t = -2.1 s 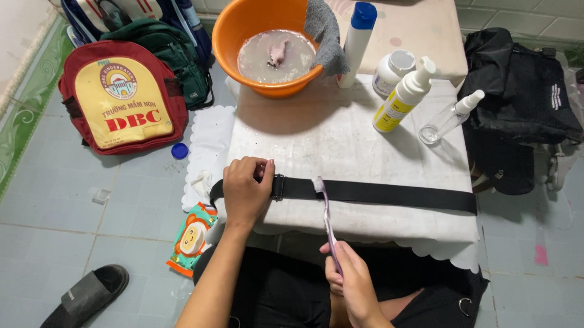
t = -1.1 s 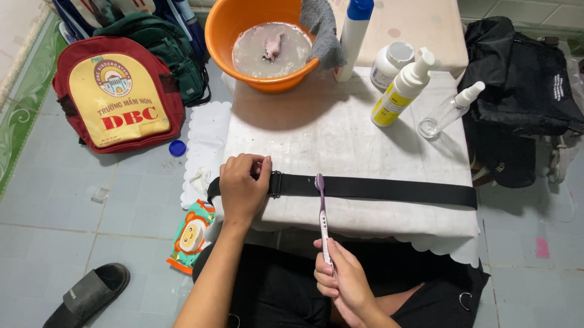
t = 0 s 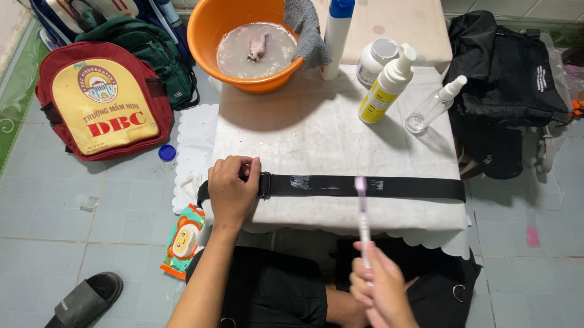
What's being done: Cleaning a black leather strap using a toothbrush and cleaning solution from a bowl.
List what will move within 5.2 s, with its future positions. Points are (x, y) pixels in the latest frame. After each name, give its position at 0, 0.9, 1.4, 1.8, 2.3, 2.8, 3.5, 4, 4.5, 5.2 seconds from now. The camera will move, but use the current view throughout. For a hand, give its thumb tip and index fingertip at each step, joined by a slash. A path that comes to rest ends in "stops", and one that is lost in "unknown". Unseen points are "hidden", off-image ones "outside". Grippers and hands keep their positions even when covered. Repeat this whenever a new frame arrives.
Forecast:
purple and white toothbrush: (364, 230) (359, 230) (368, 227) (381, 228) (322, 225) (313, 220) (299, 223) (298, 226) (307, 224) (339, 225)
right hand: (371, 248)/(354, 243) (363, 246)/(345, 242) (374, 244)/(357, 246) (387, 243)/(367, 245) (328, 238)/(316, 247) (317, 232)/(305, 241) (306, 239)/(296, 250) (308, 241)/(298, 253) (317, 241)/(304, 250) (355, 240)/(351, 256)

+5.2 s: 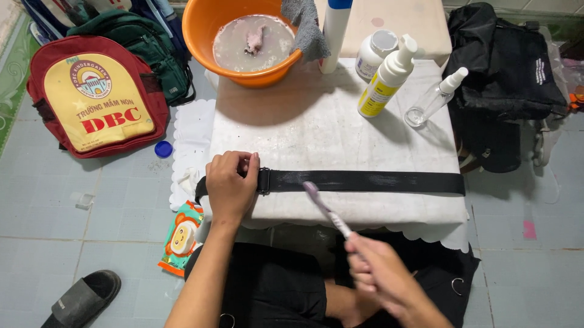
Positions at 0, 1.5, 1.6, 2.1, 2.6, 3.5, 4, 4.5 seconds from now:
purple and white toothbrush: (339, 222) outside (448, 5) (414, 5) (408, 15) (427, 15) (444, 9) (418, 13)
right hand: (355, 237)/(351, 253) outside outside outside outside (438, 0)/outside outside outside

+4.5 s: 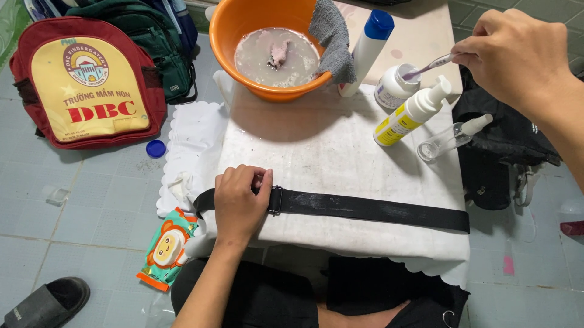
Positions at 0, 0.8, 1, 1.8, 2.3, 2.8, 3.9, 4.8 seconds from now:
purple and white toothbrush: (443, 60) (446, 68) (442, 60) (442, 48) (427, 60) (432, 68) (481, 194) (310, 249)
right hand: (467, 44)/(470, 48) (470, 52)/(474, 51) (464, 46)/(465, 46) (456, 38)/(452, 33) (454, 43)/(448, 46) (467, 50)/(459, 54) (473, 235)/(483, 223) (318, 269)/(306, 284)

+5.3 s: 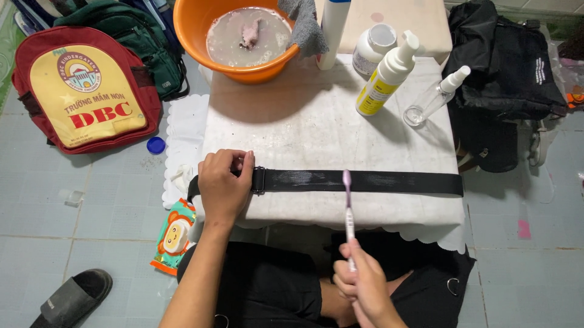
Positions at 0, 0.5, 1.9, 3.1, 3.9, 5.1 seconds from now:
purple and white toothbrush: (349, 221) (338, 223) (365, 226) (410, 222) (451, 221) (458, 230)
right hand: (354, 242)/(342, 254) (339, 247)/(333, 255) (379, 247)/(361, 257) (415, 243)/(395, 243) (466, 239)/(447, 244) (462, 238)/(461, 263)

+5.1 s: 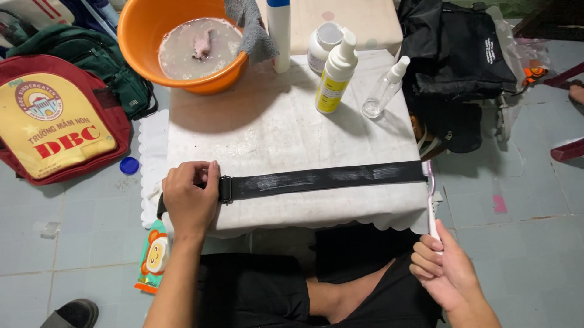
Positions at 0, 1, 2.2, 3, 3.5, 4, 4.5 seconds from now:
purple and white toothbrush: (432, 214) (407, 215) (328, 218) (315, 223) (292, 225) (258, 229) (257, 229)
left hand: (213, 166)/(210, 172) (213, 165)/(209, 172) (207, 165)/(205, 172) (204, 169)/(201, 178) (202, 170)/(198, 177) (204, 169)/(201, 175) (205, 168)/(202, 175)
right hand: (437, 222)/(437, 246) (413, 230)/(404, 256) (334, 232)/(326, 259) (318, 239)/(304, 259) (294, 242)/(281, 262) (270, 242)/(260, 264) (271, 243)/(267, 266)

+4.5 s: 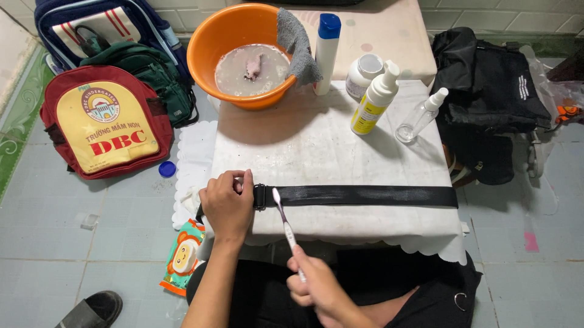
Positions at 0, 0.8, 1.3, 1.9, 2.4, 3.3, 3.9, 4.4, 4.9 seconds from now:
purple and white toothbrush: (289, 234) (313, 149) stops
wet pink cloth: (254, 67) (254, 67) (250, 70) (244, 44) (240, 28) (258, 41) (250, 44) stops
right hand: (302, 248)/(297, 270) (315, 140)/(313, 126) (265, 73)/(251, 74) (236, 8)/(239, 19) outside/(216, 1) outside/(235, 19) outside/(231, 16) outside/(235, 18) (254, 39)/(238, 20)

